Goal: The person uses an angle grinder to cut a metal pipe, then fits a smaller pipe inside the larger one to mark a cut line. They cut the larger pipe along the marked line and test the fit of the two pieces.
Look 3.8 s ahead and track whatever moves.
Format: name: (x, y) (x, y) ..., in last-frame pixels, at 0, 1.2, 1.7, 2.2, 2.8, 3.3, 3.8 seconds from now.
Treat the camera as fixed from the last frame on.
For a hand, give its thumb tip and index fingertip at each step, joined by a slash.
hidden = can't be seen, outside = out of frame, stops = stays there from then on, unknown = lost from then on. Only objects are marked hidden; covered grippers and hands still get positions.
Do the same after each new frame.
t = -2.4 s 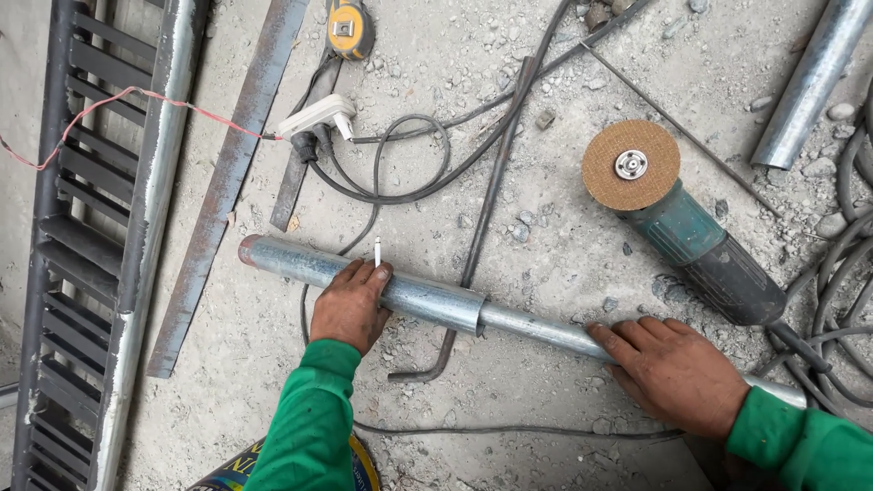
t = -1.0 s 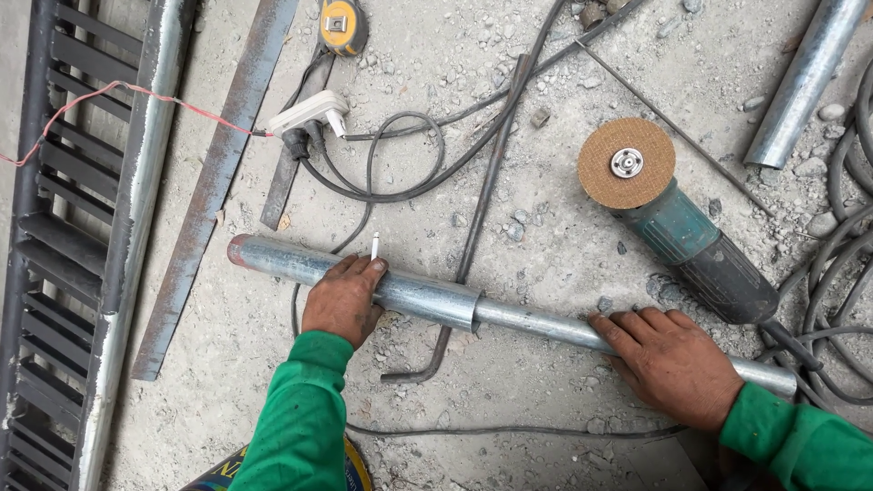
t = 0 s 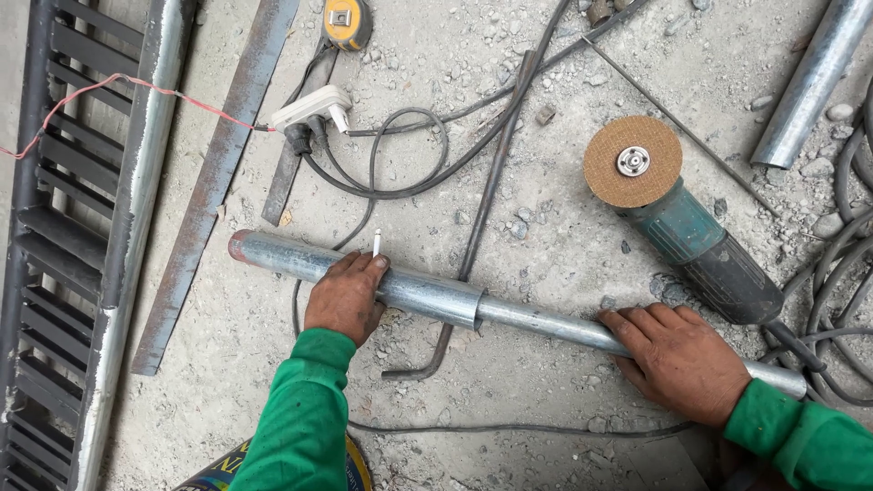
wide galvanized pipe with red end: (356, 277) (357, 258) (357, 258) (354, 255) stops
cigarette: (377, 244) (364, 233) (377, 279) (399, 232) stops
left hand: (380, 305)/(384, 262) (389, 289)/(382, 234) (408, 301)/(394, 273) (405, 295)/(411, 250) stops
right hand: (613, 359)/(602, 314) (622, 353)/(596, 310) (622, 355)/(593, 312) (606, 350)/(575, 310) stops

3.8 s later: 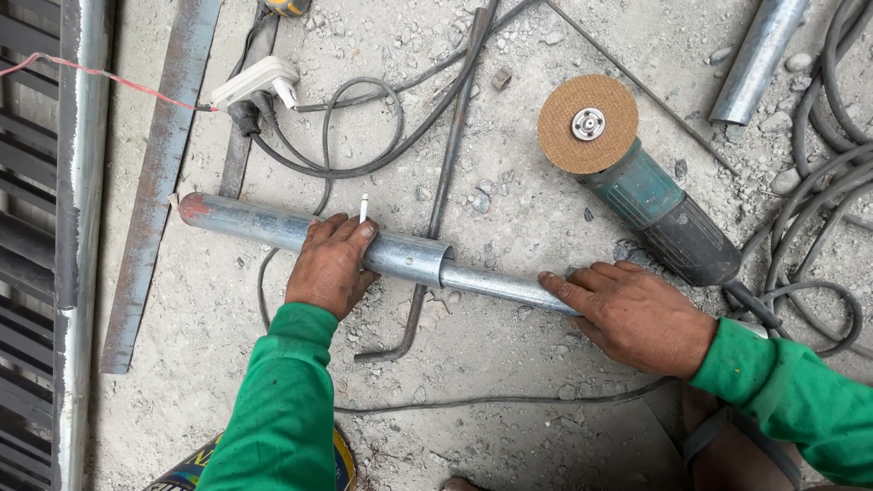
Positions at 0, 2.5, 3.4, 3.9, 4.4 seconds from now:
wide galvanized pipe with red end: (315, 236) (193, 342) (295, 276) (300, 262) (301, 261)
narrow galvanized pipe: (600, 301) (602, 331) (553, 352) (489, 327) (485, 327)
left hand: (370, 278)/(374, 233) outside (290, 255)/(303, 283) (301, 240)/(314, 278) (304, 290)/(296, 297)
right hand: (577, 320)/(540, 279) (589, 350)/(562, 303) (579, 373)/(552, 334) (497, 349)/(481, 310) (611, 256)/(666, 170)

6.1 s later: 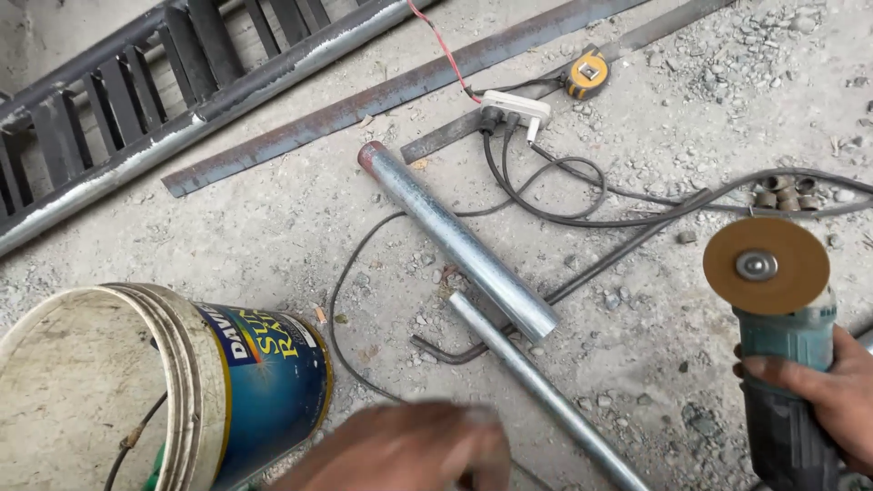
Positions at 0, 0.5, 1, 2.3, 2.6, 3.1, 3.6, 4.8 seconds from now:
teal and black angle grinder: (787, 355) (755, 345) (725, 356) (740, 406) (729, 406) (701, 387) (663, 345) (646, 336)
right hand: (748, 361)/(759, 336) (723, 379)/(740, 325) (697, 387)/(710, 346) (716, 422)/(728, 393) (709, 424)/(739, 385) (679, 414)/(701, 398) (650, 380)/(673, 354) (630, 372)/(653, 341)

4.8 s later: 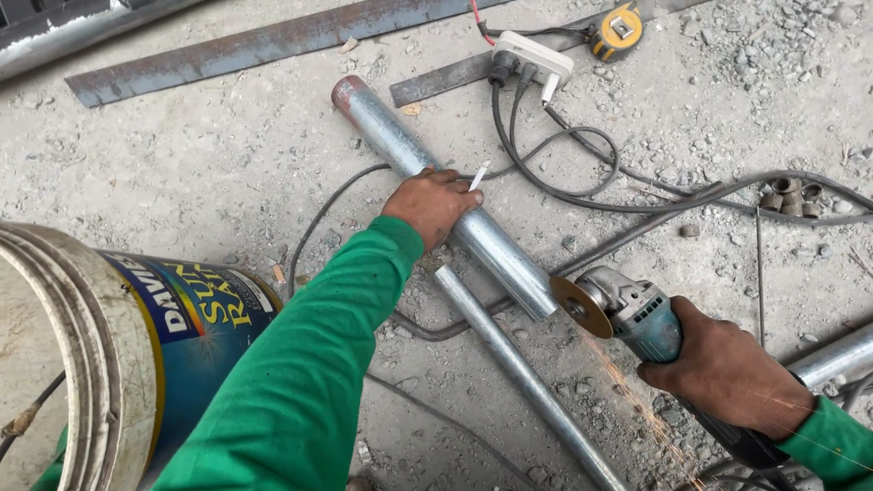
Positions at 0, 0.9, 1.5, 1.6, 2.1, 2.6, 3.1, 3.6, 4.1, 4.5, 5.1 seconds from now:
wide galvanized pipe with red end: (447, 196) (446, 198) (446, 197) (446, 196) (448, 198) (447, 197) (447, 198) (449, 199) (470, 199) (479, 207) (479, 207)
teal and black angle grinder: (657, 337) (644, 329) (634, 317) (628, 310) (632, 310) (648, 325) (620, 297) (654, 335) (761, 414) (701, 402) (461, 327)
cigarette: (479, 177) (483, 176) (473, 168) (472, 168) (475, 168) (474, 167) (474, 168) (478, 171) (484, 175) (616, 421) hidden
left hand: (453, 213)/(471, 204) (454, 214)/(475, 203) (454, 207)/(468, 194) (456, 204)/(468, 195) (457, 205)/(471, 195) (456, 205)/(469, 195) (455, 204)/(469, 195) (459, 205)/(468, 197) (464, 240)/(498, 198) (680, 475)/(642, 415) (458, 425)/(428, 379)
right hand: (640, 375)/(666, 343) (626, 370)/(658, 332) (616, 358)/(649, 320) (611, 354)/(643, 312) (615, 353)/(644, 317) (632, 367)/(660, 328) (604, 340)/(631, 302) (640, 378)/(666, 318) (736, 423)/(734, 400) (684, 407)/(677, 385) (565, 430)/(567, 400)

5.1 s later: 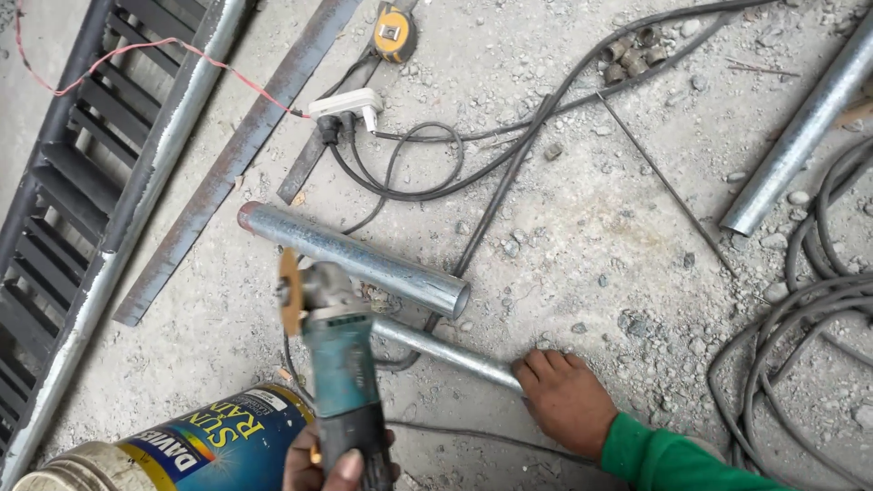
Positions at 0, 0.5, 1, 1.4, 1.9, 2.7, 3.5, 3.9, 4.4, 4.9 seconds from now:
narrow galvanized pipe: (499, 374) (677, 394) (627, 361) (597, 335) (601, 337) (602, 335) (602, 336) (611, 349) (643, 378) (421, 402)
teal and black angle grinder: (344, 371) (317, 376) (321, 373) (324, 374) (333, 374) (328, 376) (326, 375) (334, 374) (347, 361) (464, 310)
cigarette: hidden hidden hidden hidden hidden hidden hidden hidden (317, 458) (423, 400)
left hand: (356, 452)/(339, 423) (318, 451)/(338, 429) (317, 458)/(341, 427) (314, 459)/(338, 429) (322, 462)/(348, 428) (315, 463)/(343, 429) (313, 464)/(344, 431) (324, 461)/(342, 427) (347, 448)/(338, 425) (487, 402)/(445, 368)
right hand: (524, 395)/(516, 367) (694, 426)/(673, 372) (646, 390)/(634, 350) (609, 354)/(596, 318) (613, 358)/(598, 323) (613, 357)/(600, 319) (615, 358)/(601, 319) (624, 375)/(612, 332) (655, 413)/(645, 360) (492, 348)/(472, 337)

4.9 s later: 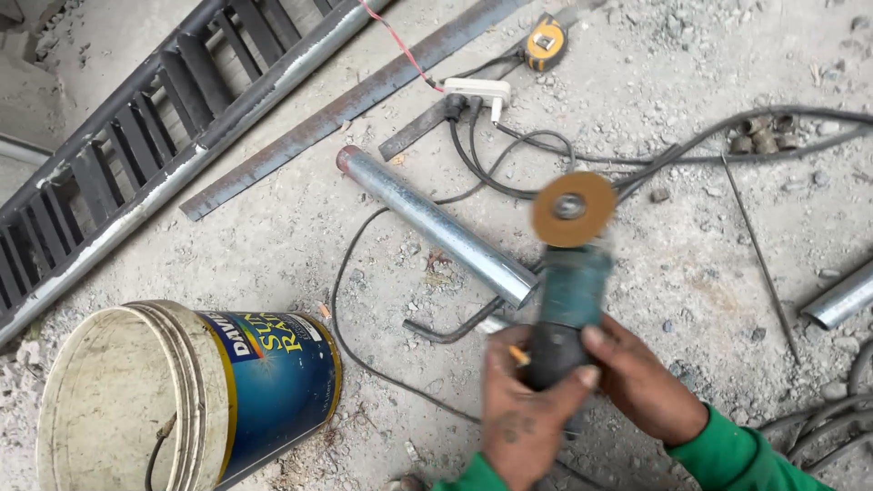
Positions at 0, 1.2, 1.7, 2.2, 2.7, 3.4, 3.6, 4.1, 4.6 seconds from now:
wide galvanized pipe with red end: (436, 225) (421, 211) stops
teal and black angle grinder: (573, 292) (596, 305) (604, 306) (609, 298) (592, 290) (566, 272) (557, 266) (583, 275) (597, 288)
cigarette: (517, 355) (438, 188) (437, 188) (437, 184) stops
left hand: (588, 371)/(540, 336) (425, 234)/(440, 210) (424, 235)/(440, 212) (426, 221)/(441, 211) (431, 212)/(446, 208) (428, 215)/(446, 208) (431, 215)/(446, 208) (431, 220)/(445, 207) (432, 227)/(442, 205)
right hand: (587, 333)/(555, 323) (585, 345)/(609, 316) (592, 344)/(618, 316) (594, 336)/(627, 302) (580, 328)/(611, 294) (559, 311)/(586, 273) (552, 305)/(578, 270) (574, 316)/(601, 256) (590, 328)/(617, 290)

